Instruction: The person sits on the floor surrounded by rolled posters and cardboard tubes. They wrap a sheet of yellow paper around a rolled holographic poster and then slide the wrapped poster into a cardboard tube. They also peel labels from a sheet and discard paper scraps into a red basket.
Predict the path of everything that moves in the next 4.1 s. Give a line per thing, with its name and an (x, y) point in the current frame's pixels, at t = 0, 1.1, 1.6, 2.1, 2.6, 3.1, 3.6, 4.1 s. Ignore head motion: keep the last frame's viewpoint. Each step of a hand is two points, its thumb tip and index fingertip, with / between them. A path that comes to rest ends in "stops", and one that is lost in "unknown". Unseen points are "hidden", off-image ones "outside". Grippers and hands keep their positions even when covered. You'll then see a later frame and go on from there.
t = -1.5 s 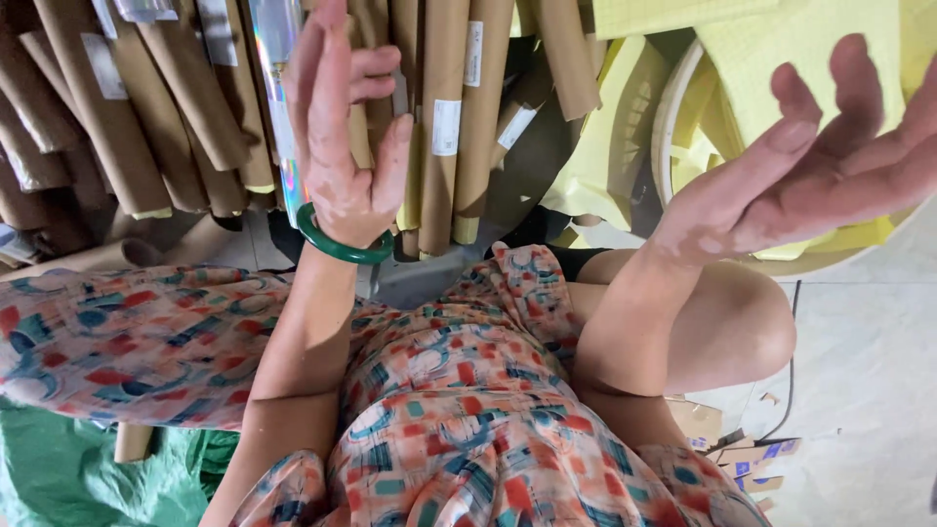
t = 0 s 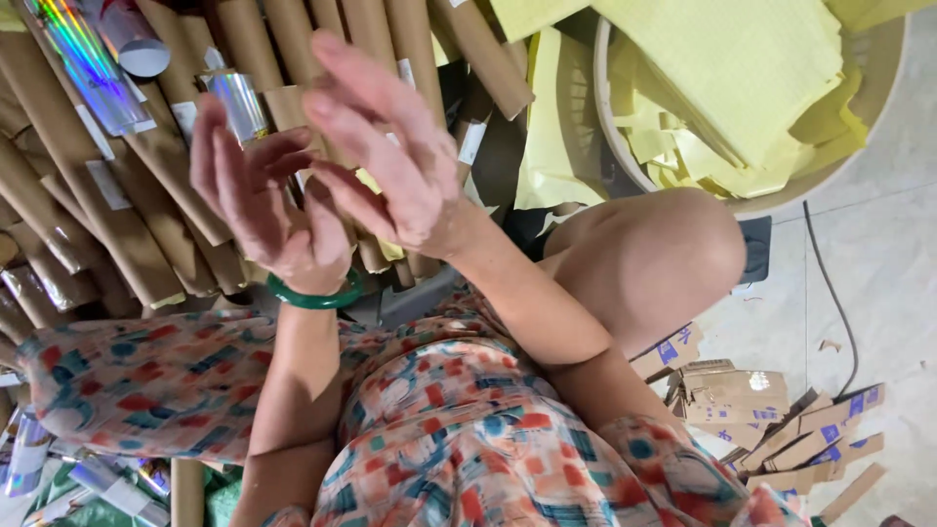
left hand: (315, 178)/(214, 142) (299, 145)/(216, 118) (330, 89)/(255, 35) (347, 40)/outside (294, 4)/outside (305, 8)/outside (356, 53)/(331, 17) outside
right hand: (309, 154)/(325, 91) (380, 126)/(367, 67) (390, 66)/outside outside outside outside (391, 80)/outside outside

